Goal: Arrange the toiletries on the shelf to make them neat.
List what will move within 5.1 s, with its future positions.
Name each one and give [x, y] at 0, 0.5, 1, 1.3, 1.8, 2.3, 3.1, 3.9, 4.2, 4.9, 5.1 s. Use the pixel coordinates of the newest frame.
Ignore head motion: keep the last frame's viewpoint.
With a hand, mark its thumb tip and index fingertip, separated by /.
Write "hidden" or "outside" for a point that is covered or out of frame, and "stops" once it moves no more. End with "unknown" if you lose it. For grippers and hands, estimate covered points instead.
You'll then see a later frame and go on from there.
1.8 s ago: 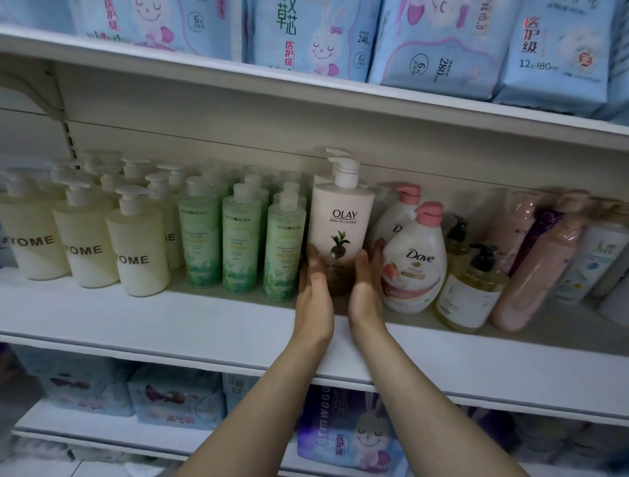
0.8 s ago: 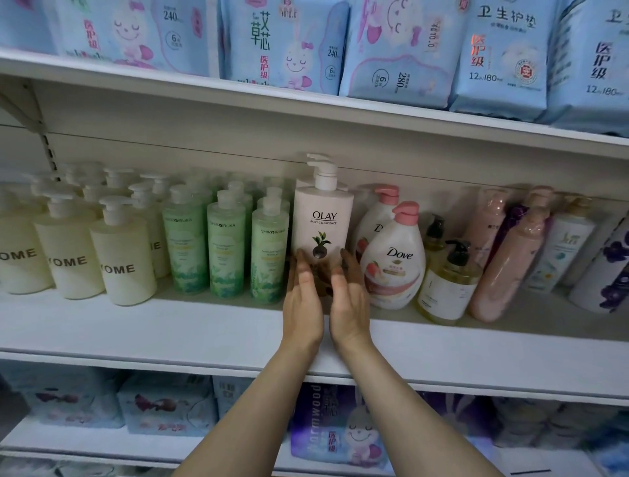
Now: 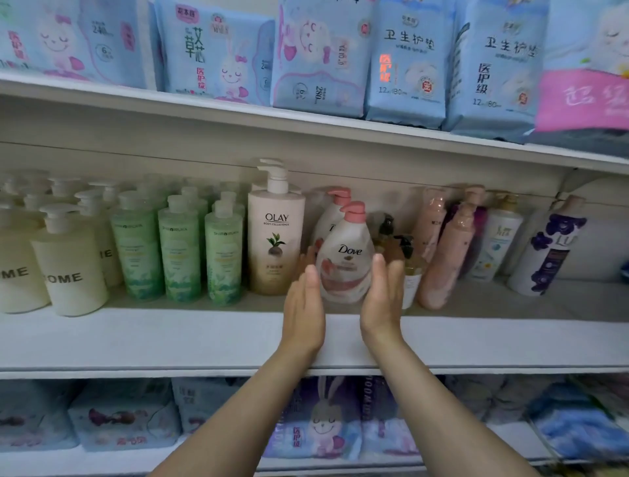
white Dove bottle with pink pump: [345, 258] [336, 254] [327, 253] stops
left hand: [308, 264]/[319, 250] [327, 262]/[323, 247] [307, 261]/[311, 260] [312, 259]/[314, 255] [318, 262]/[314, 256] [311, 264]/[310, 257] [322, 270]/[318, 258] [322, 264]/[320, 264] [340, 273]/[345, 268] [408, 309]/[404, 287] [402, 302]/[397, 281]
right hand: [379, 257]/[369, 265] [358, 257]/[330, 261] [361, 219]/[375, 218] [358, 219]/[368, 220] [355, 218]/[363, 218] [372, 264]/[366, 251] [362, 274]/[343, 274] [363, 272]/[345, 272] [412, 299]/[401, 278] [426, 312]/[416, 313] [425, 302]/[408, 297]

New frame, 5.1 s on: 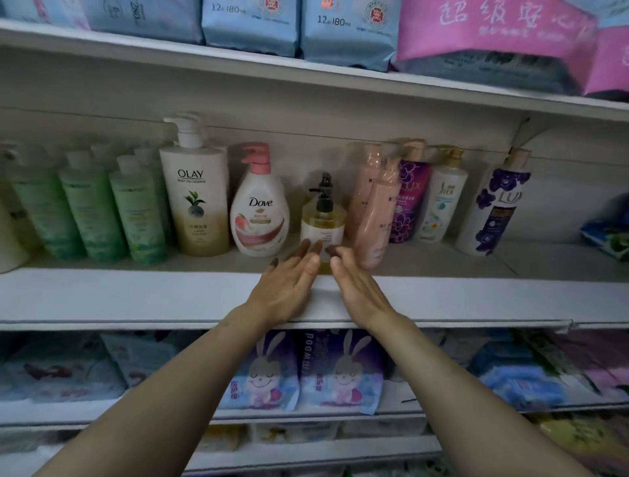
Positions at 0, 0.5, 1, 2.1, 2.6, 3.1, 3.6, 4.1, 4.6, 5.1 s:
left hand: [316, 258]/[321, 239] [321, 253]/[323, 234] [307, 228]/[305, 223] [302, 228]/[299, 218] [300, 226]/[298, 218] [269, 233]/[281, 235] [282, 225]/[295, 234] [283, 227]/[299, 242] [286, 231]/[294, 229] [371, 228]/[373, 230]
right hand: [333, 256]/[326, 254] [336, 251]/[330, 256] [339, 207]/[346, 202] [334, 203]/[349, 200] [330, 200]/[338, 204] [342, 225]/[336, 219] [344, 232]/[333, 228] [343, 235]/[333, 228] [366, 240]/[359, 234] [406, 216]/[398, 208]

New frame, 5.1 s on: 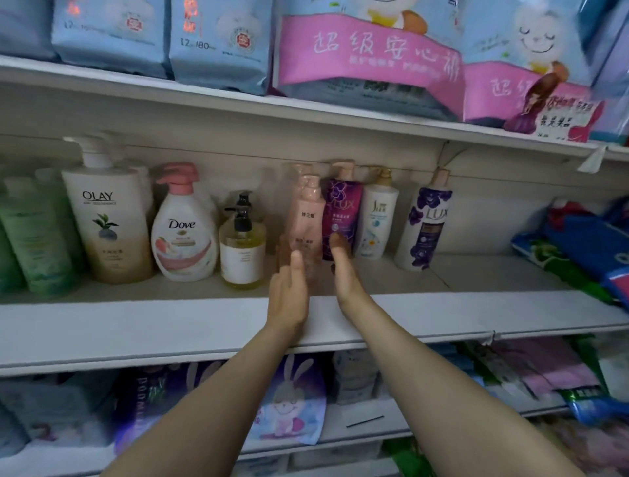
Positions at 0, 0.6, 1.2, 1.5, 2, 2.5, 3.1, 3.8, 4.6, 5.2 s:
slim pale pink pump bottle: [307, 230] [306, 232] [304, 230] [300, 230] [294, 229] [293, 230] [289, 231] [287, 227] stops
left hand: [293, 248]/[303, 249] [294, 248]/[286, 236] [294, 250]/[288, 237] [291, 249]/[292, 239] [286, 250]/[279, 238] [283, 251]/[298, 257] [276, 254]/[288, 255] [276, 254]/[287, 254] [279, 247]/[300, 263] [277, 249]/[292, 269]
right hand: [329, 235]/[326, 227] [310, 228]/[318, 218] [296, 236]/[312, 228] [290, 236]/[305, 230] [284, 236]/[297, 233] [313, 242]/[304, 239] [311, 252]/[305, 243] [313, 256]/[307, 246] [303, 247]/[294, 244] [319, 248]/[311, 246]

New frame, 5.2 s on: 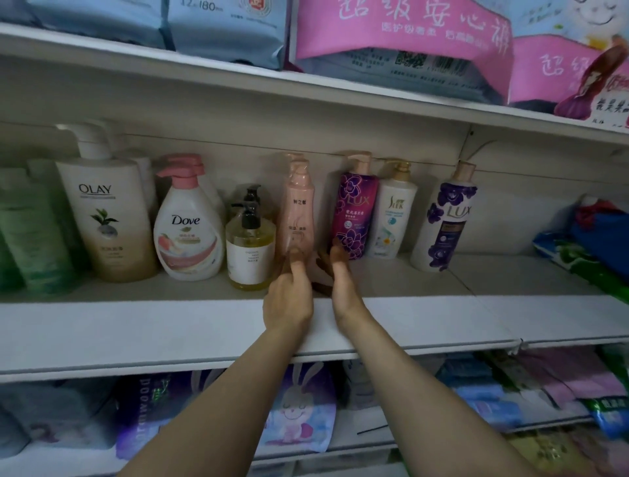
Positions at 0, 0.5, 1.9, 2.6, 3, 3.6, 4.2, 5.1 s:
magenta Lux pump bottle: [353, 211] [353, 211] [339, 207] [335, 206] stops
white Slek bottle with gold pump: [391, 213] [391, 213] [391, 213] [391, 213] [391, 210] [369, 210] stops
white Lux bottle with purple flowers: [445, 220] [445, 220] [445, 220] [445, 220] [445, 220] [445, 220] [445, 220] [427, 211]
left hand: [287, 248]/[302, 269] [309, 242]/[310, 265] [345, 228]/[335, 228] [358, 223]/[346, 216] [368, 226]/[367, 227] [362, 230]/[354, 228] [374, 224]/[368, 226] [416, 229]/[402, 229]
right hand: [331, 247]/[322, 245] [332, 244]/[307, 248] [365, 228]/[364, 223] [398, 222]/[399, 211] [403, 230]/[408, 224] [388, 226]/[386, 223] [441, 233]/[432, 225] [437, 235]/[437, 229]

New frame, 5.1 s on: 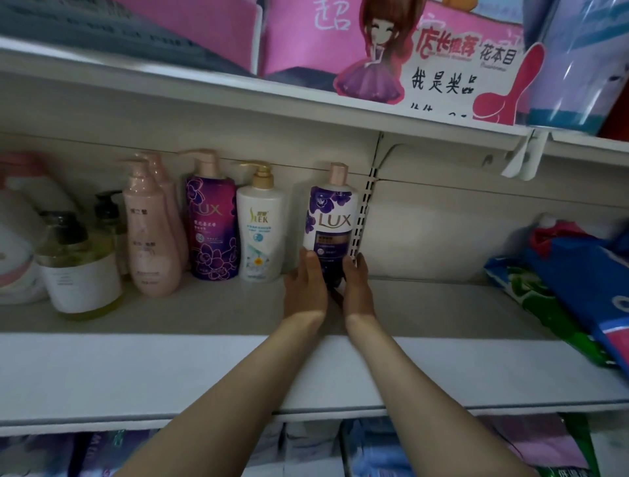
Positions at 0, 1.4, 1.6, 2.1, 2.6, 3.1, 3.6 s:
slim pale pink pump bottle: [150, 232] [150, 232] [150, 232] [145, 229] [148, 228] [144, 228] [129, 233]
white Lux bottle with purple flowers: [329, 229] [310, 225] [300, 225] [287, 228] stops
left hand: [308, 251]/[307, 249] [257, 240]/[268, 248] [229, 237]/[248, 249] [103, 253]/[145, 265] [110, 261]/[135, 256] [113, 261]/[138, 257] outside/[27, 269]
right hand: [342, 258]/[353, 250] [318, 260]/[330, 259] [297, 260]/[297, 265] [179, 255]/[189, 253] [169, 259]/[170, 259] [166, 261]/[173, 256] [108, 270]/[119, 261]

